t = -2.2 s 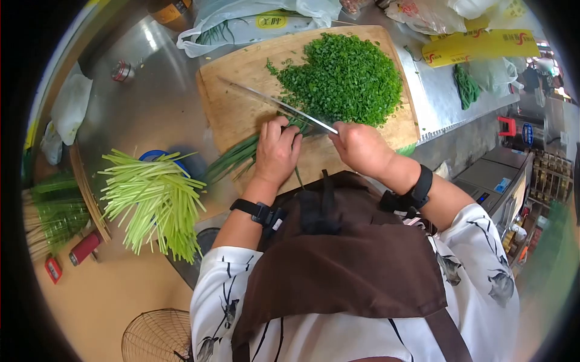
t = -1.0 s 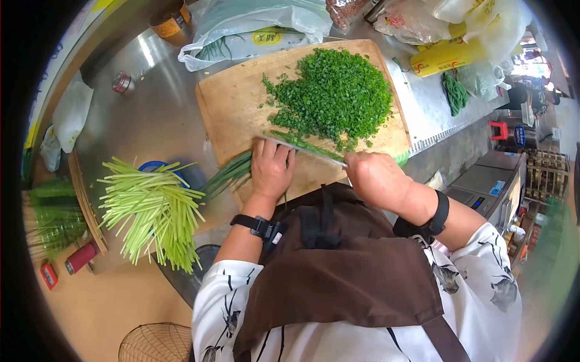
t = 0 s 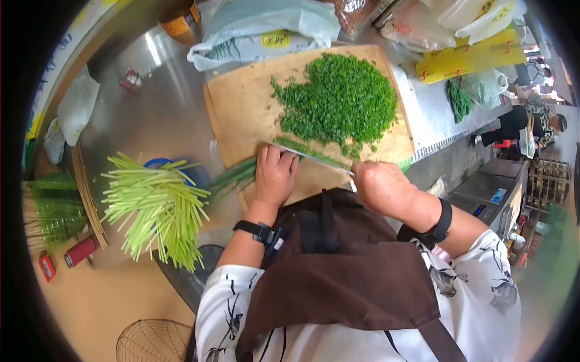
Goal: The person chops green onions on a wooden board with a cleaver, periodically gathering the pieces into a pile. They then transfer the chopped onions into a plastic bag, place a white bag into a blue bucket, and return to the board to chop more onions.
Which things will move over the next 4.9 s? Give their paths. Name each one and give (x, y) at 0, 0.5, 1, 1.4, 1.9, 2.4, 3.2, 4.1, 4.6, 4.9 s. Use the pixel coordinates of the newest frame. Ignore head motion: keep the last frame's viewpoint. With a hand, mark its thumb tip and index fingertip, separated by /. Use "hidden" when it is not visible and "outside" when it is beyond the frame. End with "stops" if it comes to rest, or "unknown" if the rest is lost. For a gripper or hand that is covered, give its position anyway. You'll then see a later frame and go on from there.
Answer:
steel cleaver: (304, 155) (302, 156) (304, 159) (292, 146) (290, 151) (291, 156) (268, 153) (271, 162) (273, 164) (287, 170)
bunch of dark green onions: (248, 169) (249, 171) (249, 172) (249, 172) (247, 174) (247, 176) (245, 183) (245, 188) stops
left hand: (295, 159)/(293, 153) (294, 160)/(292, 157) (293, 164)/(290, 158) (290, 163)/(288, 160) (288, 167)/(289, 161) (287, 167)/(287, 162) (285, 172)/(284, 167) (285, 173)/(284, 169) (284, 174)/(282, 170) (282, 177)/(281, 173)
right hand: (363, 182)/(362, 178) (352, 177)/(357, 177) (359, 184)/(359, 182) (343, 175)/(350, 174) (345, 179)/(347, 177) (341, 183)/(347, 181) (323, 170)/(325, 170) (336, 181)/(334, 178) (336, 186)/(335, 183) (350, 193)/(352, 191)

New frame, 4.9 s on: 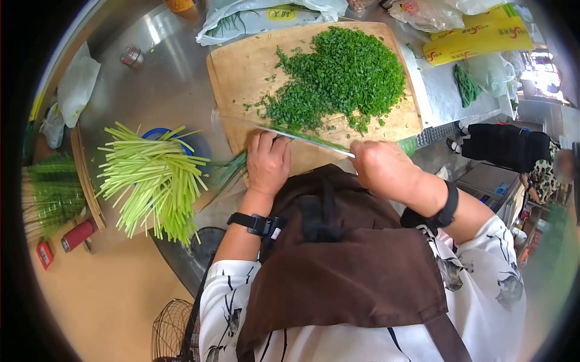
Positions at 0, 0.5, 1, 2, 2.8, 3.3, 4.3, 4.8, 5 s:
steel cleaver: (292, 136) (287, 138) (291, 109) (311, 123) (283, 110) (272, 113) (270, 117) (267, 118) (288, 132)
bunch of dark green onions: (244, 160) (242, 162) (246, 153) (253, 144) (251, 147) (249, 151) (247, 160) stops
left hand: (286, 146)/(285, 141) (284, 149)/(282, 143) (286, 139)/(288, 133) (294, 128)/(296, 123) (293, 132)/(293, 125) (291, 135)/(290, 130) (289, 139)/(288, 133) stops
right hand: (358, 162)/(361, 160) (357, 164)/(359, 163) (343, 138)/(349, 138) (372, 150)/(370, 147) (342, 135)/(340, 132) (338, 136)/(333, 130) (331, 138)/(333, 135) (328, 139)/(330, 136) (355, 158)/(357, 154)

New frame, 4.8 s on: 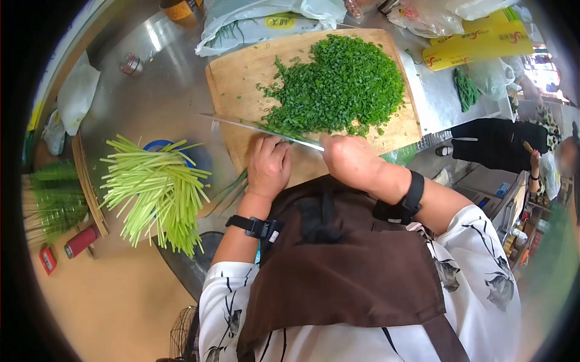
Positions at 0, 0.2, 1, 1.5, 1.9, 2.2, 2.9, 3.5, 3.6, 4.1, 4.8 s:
steel cleaver: (266, 131) (287, 145) (275, 138) (278, 122) (301, 100) (286, 130) (274, 141) (317, 95) (329, 93) (311, 114) (304, 129)
bunch of dark green onions: (247, 173) (246, 176) (247, 177) (252, 172) (271, 144) (274, 137) (279, 128) (289, 123) (292, 123) (295, 118) (287, 123)
left hand: (287, 151)/(287, 146) (286, 149)/(286, 145) (285, 151)/(285, 146) (289, 146)/(289, 142) (300, 132)/(295, 129) (276, 152)/(264, 146) (277, 157)/(275, 153) (275, 119)/(270, 115) (285, 123)/(278, 118) (296, 134)/(292, 130) (295, 132)/(295, 128)
right hand: (327, 152)/(329, 149) (354, 170)/(356, 166) (330, 155)/(333, 155) (332, 146)/(337, 143) (352, 138)/(359, 137) (344, 161)/(352, 160) (326, 164)/(332, 161) (366, 151)/(372, 150) (373, 150)/(376, 149) (360, 156)/(366, 154) (360, 156)/(366, 153)

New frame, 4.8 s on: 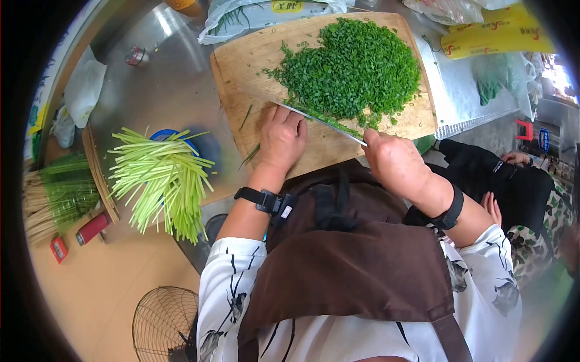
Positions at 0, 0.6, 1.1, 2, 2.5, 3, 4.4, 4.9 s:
steel cleaver: (310, 118) (308, 117) (302, 115) (297, 117) (288, 115) (283, 116) (275, 117) (274, 117)
bunch of dark green onions: (294, 111) (291, 111) (289, 112) (286, 116) (286, 118) (284, 119) (285, 124) (281, 124)
left hand: (302, 120)/(302, 116) (301, 120)/(301, 116) (299, 120)/(300, 116) (297, 125)/(298, 120) (296, 126)/(297, 121) (294, 127)/(292, 124) (294, 134)/(291, 127) (289, 134)/(288, 131)
right hand: (369, 149)/(375, 145) (371, 148)/(369, 144) (359, 142)/(358, 138) (356, 142)/(358, 139) (352, 141)/(351, 138) (342, 140)/(344, 136) (330, 140)/(334, 137) (328, 140)/(332, 136)

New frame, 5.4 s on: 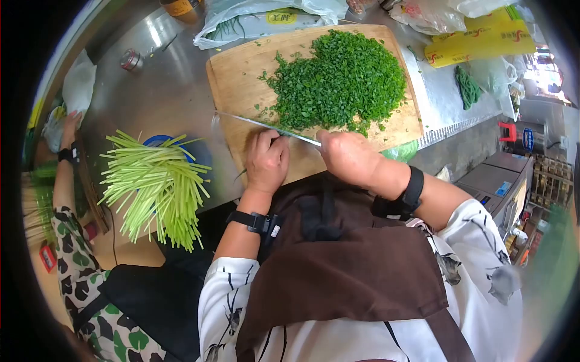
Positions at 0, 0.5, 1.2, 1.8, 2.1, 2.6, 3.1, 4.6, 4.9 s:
steel cleaver: (270, 127) (275, 132) (295, 143) (274, 136) (286, 139) (287, 144) (273, 139) (277, 145) (267, 144)
bunch of dark green onions: (276, 137) (275, 138) (277, 142) (279, 141) (280, 142) (274, 144) (276, 145) (274, 149) (273, 150)
left hand: (285, 146)/(285, 142) (284, 146)/(284, 141) (282, 150)/(283, 144) (281, 151)/(281, 146) (280, 153)/(280, 147) (279, 154)/(279, 148) (279, 156)/(279, 151) (275, 160)/(274, 157) (275, 162)/(274, 156)
right hand: (324, 150)/(329, 146) (326, 154)/(333, 151) (349, 164)/(354, 162) (325, 153)/(332, 150) (342, 161)/(349, 158) (339, 164)/(345, 159) (327, 161)/(333, 158) (323, 166)/(329, 161) (322, 166)/(328, 162)

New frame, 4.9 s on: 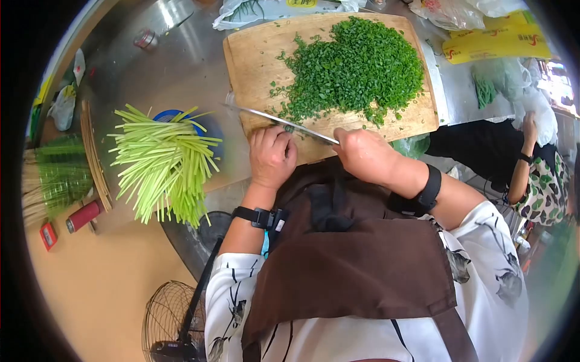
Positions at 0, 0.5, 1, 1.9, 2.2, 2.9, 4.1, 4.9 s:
steel cleaver: (283, 122) (275, 120) (280, 117) (300, 119) (300, 123) (295, 129) (367, 81) (424, 43)
left hand: (289, 142)/(289, 136) (288, 145)/(289, 140) (285, 144)/(285, 139) (290, 131)/(288, 129) (289, 134)/(289, 131) (285, 140)/(285, 137) (310, 50)/(356, 44) (367, 61)/(365, 35)
right hand: (337, 148)/(344, 144) (333, 151)/(340, 146) (335, 146)/(343, 142) (349, 145)/(358, 143) (349, 146)/(358, 142) (349, 150)/(357, 147) (402, 123)/(400, 136) (458, 98)/(460, 96)

